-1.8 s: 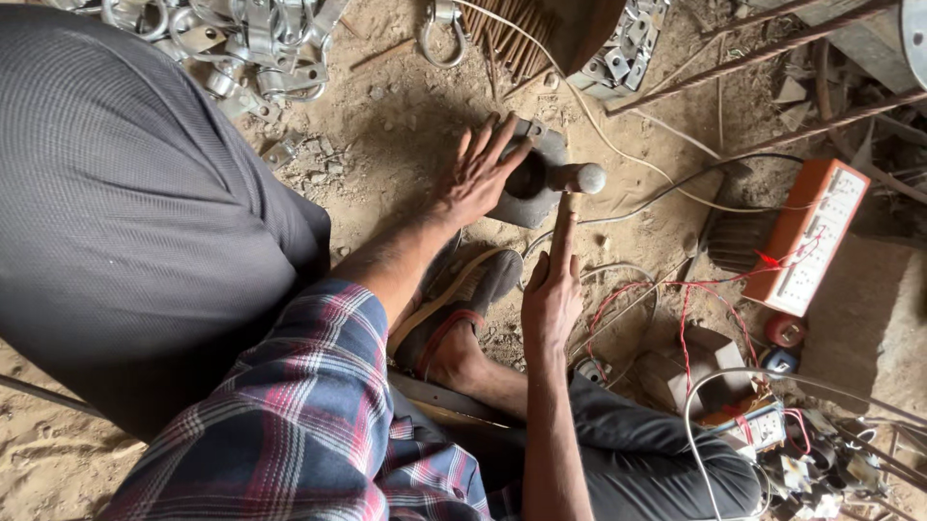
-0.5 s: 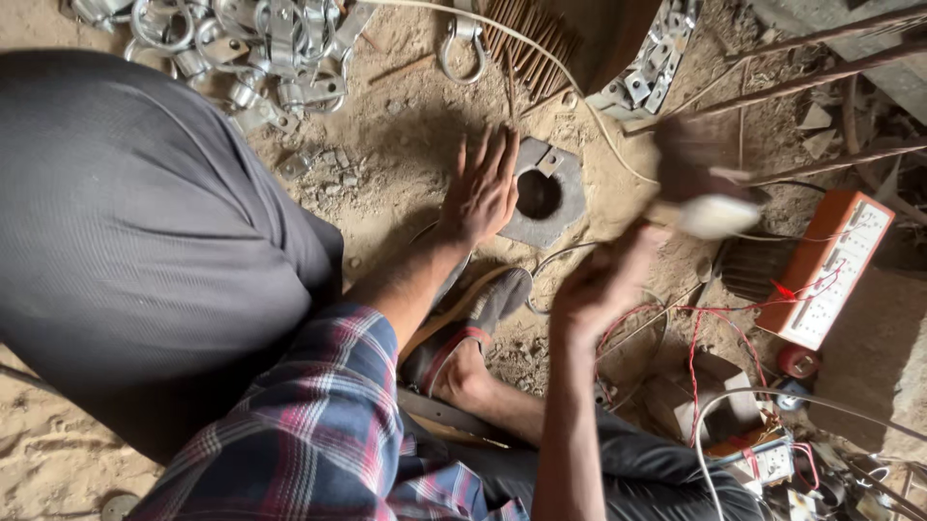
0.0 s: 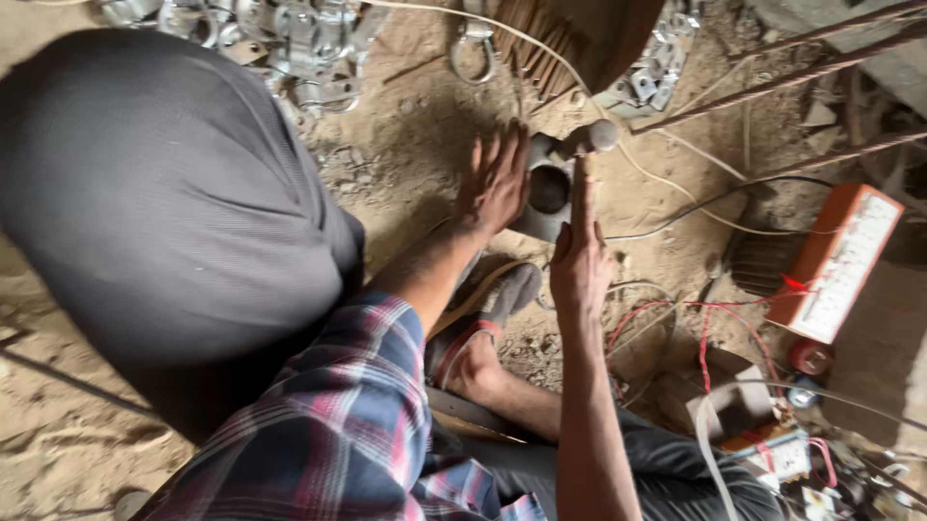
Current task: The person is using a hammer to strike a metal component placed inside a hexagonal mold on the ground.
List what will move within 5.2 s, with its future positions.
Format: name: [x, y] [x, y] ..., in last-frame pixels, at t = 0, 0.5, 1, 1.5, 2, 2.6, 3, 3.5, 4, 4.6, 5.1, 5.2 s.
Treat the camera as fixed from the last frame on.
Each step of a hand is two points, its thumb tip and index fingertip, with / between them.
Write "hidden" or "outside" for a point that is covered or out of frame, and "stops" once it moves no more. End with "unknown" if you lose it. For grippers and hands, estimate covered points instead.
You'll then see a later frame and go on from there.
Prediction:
wooden-handled hammer: [584, 181] [709, 163] [588, 195] [578, 238] [591, 243] [590, 240] [592, 245] [591, 242] [591, 241] [589, 237] [597, 236] [598, 235]
left hand: [528, 171]/[522, 126] [529, 172]/[522, 124] [528, 173]/[521, 125] [528, 169]/[523, 125] [578, 98]/[577, 97] [567, 101]/[571, 98] [563, 108]/[566, 105] [564, 102]/[564, 102] [562, 100]/[562, 95] [564, 97]/[563, 90] stops
right hand: [570, 223]/[597, 178] [654, 218]/[715, 192] [572, 241]/[603, 199] [558, 288]/[588, 249] [570, 289]/[604, 251] [572, 287]/[605, 249] [570, 289]/[607, 249] [570, 285]/[607, 247] [568, 284]/[606, 247] [568, 284]/[603, 248] [573, 282]/[611, 244] [574, 281]/[612, 243]

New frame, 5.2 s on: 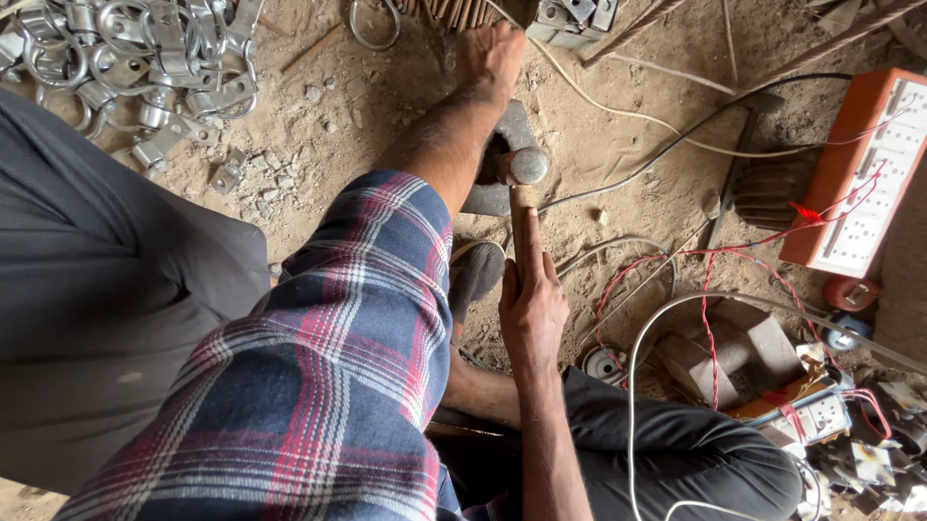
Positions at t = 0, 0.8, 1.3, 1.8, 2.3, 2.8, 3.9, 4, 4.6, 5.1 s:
wooden-handled hammer: [523, 205] [519, 209] [522, 212] [518, 205] [497, 163] [502, 159] [495, 137] [495, 132] [516, 209] [542, 209]
small metal bracket with hole: hidden [489, 97] [481, 114] [480, 126] hidden hidden hidden hidden [442, 104] hidden
left hand: [496, 55]/[497, 53] [491, 90]/[494, 75] [495, 123]/[486, 89] [450, 160]/[423, 108] [466, 168]/[428, 115] [469, 170]/[432, 109] [455, 131]/[430, 91] [458, 117]/[439, 83] [464, 99]/[451, 98] outside
right hand: [510, 261]/[538, 211] [512, 263]/[538, 216] [511, 264]/[537, 216] [510, 256]/[534, 210] [502, 207]/[517, 165] [500, 211]/[516, 162] [492, 197]/[509, 142] [492, 195]/[513, 143] [509, 269]/[532, 223] [536, 275]/[558, 219]

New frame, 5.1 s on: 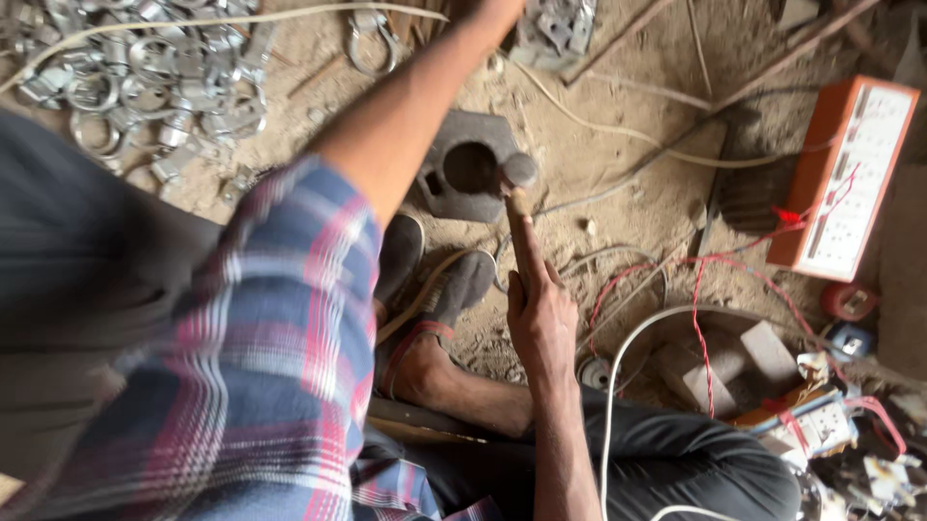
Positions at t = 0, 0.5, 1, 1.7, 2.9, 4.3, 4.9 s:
wooden-handled hammer: [519, 210] [522, 201] [499, 215] [469, 222] [482, 233] [495, 230] [496, 227]
small metal bracket with hole: [236, 187] [236, 187] [217, 196] [193, 207] [298, 177] hidden [446, 134]
left hand: [542, 9]/outside [538, 56]/[544, 46] [416, 55]/[427, 49] [241, 224]/[200, 200] [294, 179]/[288, 165] [477, 139]/[468, 134] [422, 140]/[399, 108]
right hand: [517, 275]/[533, 218] [520, 269]/[535, 216] [503, 277]/[514, 226] [465, 274]/[483, 226] [474, 278]/[492, 238] [485, 286]/[510, 237] [486, 278]/[511, 234]

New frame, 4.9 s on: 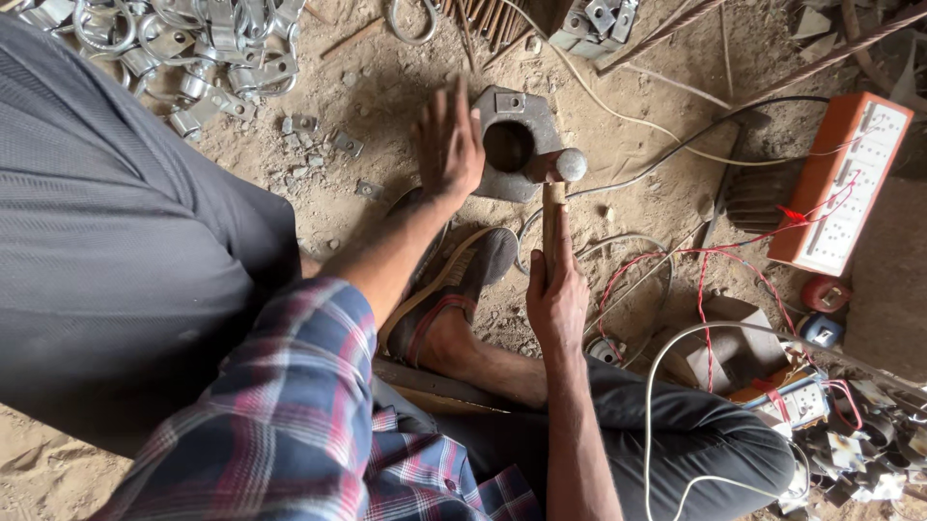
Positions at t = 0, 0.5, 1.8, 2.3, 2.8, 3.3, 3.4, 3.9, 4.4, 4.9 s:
wooden-handled hammer: [555, 203] [651, 113] [535, 131] [553, 213] [557, 218] [557, 212] [555, 211] [555, 214] [550, 226] [631, 143]
left hand: [477, 107]/[460, 70] [459, 112]/[438, 72] [475, 123]/[453, 80] [478, 121]/[459, 77] [500, 115]/[501, 121] [517, 104]/[513, 93] [514, 115]/[512, 95] [512, 124]/[514, 103] [504, 210]/[455, 123] [499, 225]/[467, 123]
right hand: [536, 252]/[569, 211] [583, 189]/[646, 158] [524, 190]/[545, 142] [531, 261]/[562, 214] [536, 269]/[570, 229] [539, 262]/[569, 224] [537, 261]/[569, 224] [538, 263]/[569, 225] [532, 272]/[564, 224] [586, 203]/[629, 167]

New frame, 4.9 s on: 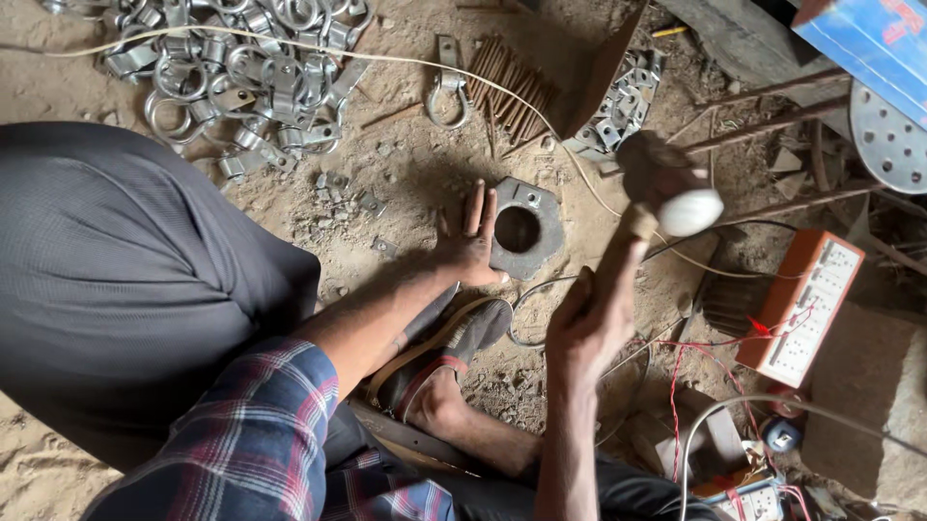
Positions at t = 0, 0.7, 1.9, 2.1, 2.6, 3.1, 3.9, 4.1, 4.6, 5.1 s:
wooden-handled hammer: [634, 232] [575, 218] [549, 283] [556, 274] [549, 288] [552, 302] [550, 289] [550, 293] [557, 298] [546, 286]
small metal bracket with hole: [527, 197] [527, 197] [527, 197] [527, 197] [527, 197] [527, 197] [545, 189] [527, 218] [516, 253] [516, 244]
left hand: [507, 281]/[489, 189] [510, 275]/[491, 187] [506, 259]/[494, 235] [504, 245]/[491, 167] [483, 257]/[480, 206] [499, 279]/[496, 190] [534, 179]/[538, 177] [525, 224]/[525, 204] [518, 259]/[498, 189] [516, 246]/[491, 186]
right hand: [593, 275]/[632, 251] [554, 260]/[586, 224] [535, 326]/[542, 323] [528, 321]/[566, 285] [528, 333]/[559, 300] [532, 345]/[562, 306] [530, 329]/[561, 295] [530, 331]/[565, 299] [534, 327]/[568, 290] [528, 319]/[554, 281]

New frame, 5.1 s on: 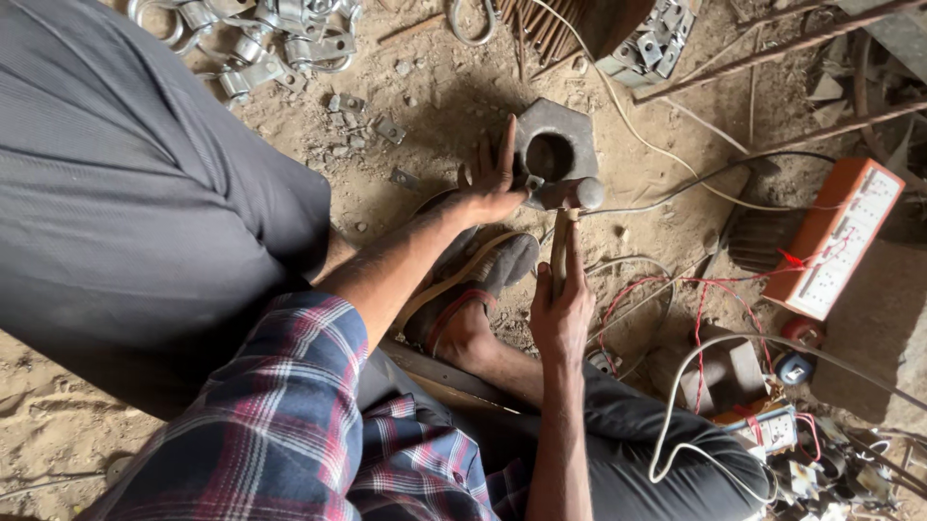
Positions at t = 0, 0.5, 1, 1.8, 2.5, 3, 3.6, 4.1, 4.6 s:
wooden-handled hammer: [566, 229] [559, 219] [564, 224] [564, 214] [558, 204] [558, 201] [565, 223] [552, 208] [547, 204]
right hand: [545, 264]/[576, 224] [542, 254]/[566, 209] [545, 261]/[573, 216] [550, 254]/[566, 199] [549, 253]/[561, 196] [553, 251]/[560, 191] [550, 262]/[573, 216] [543, 256]/[551, 201] [542, 254]/[546, 193]

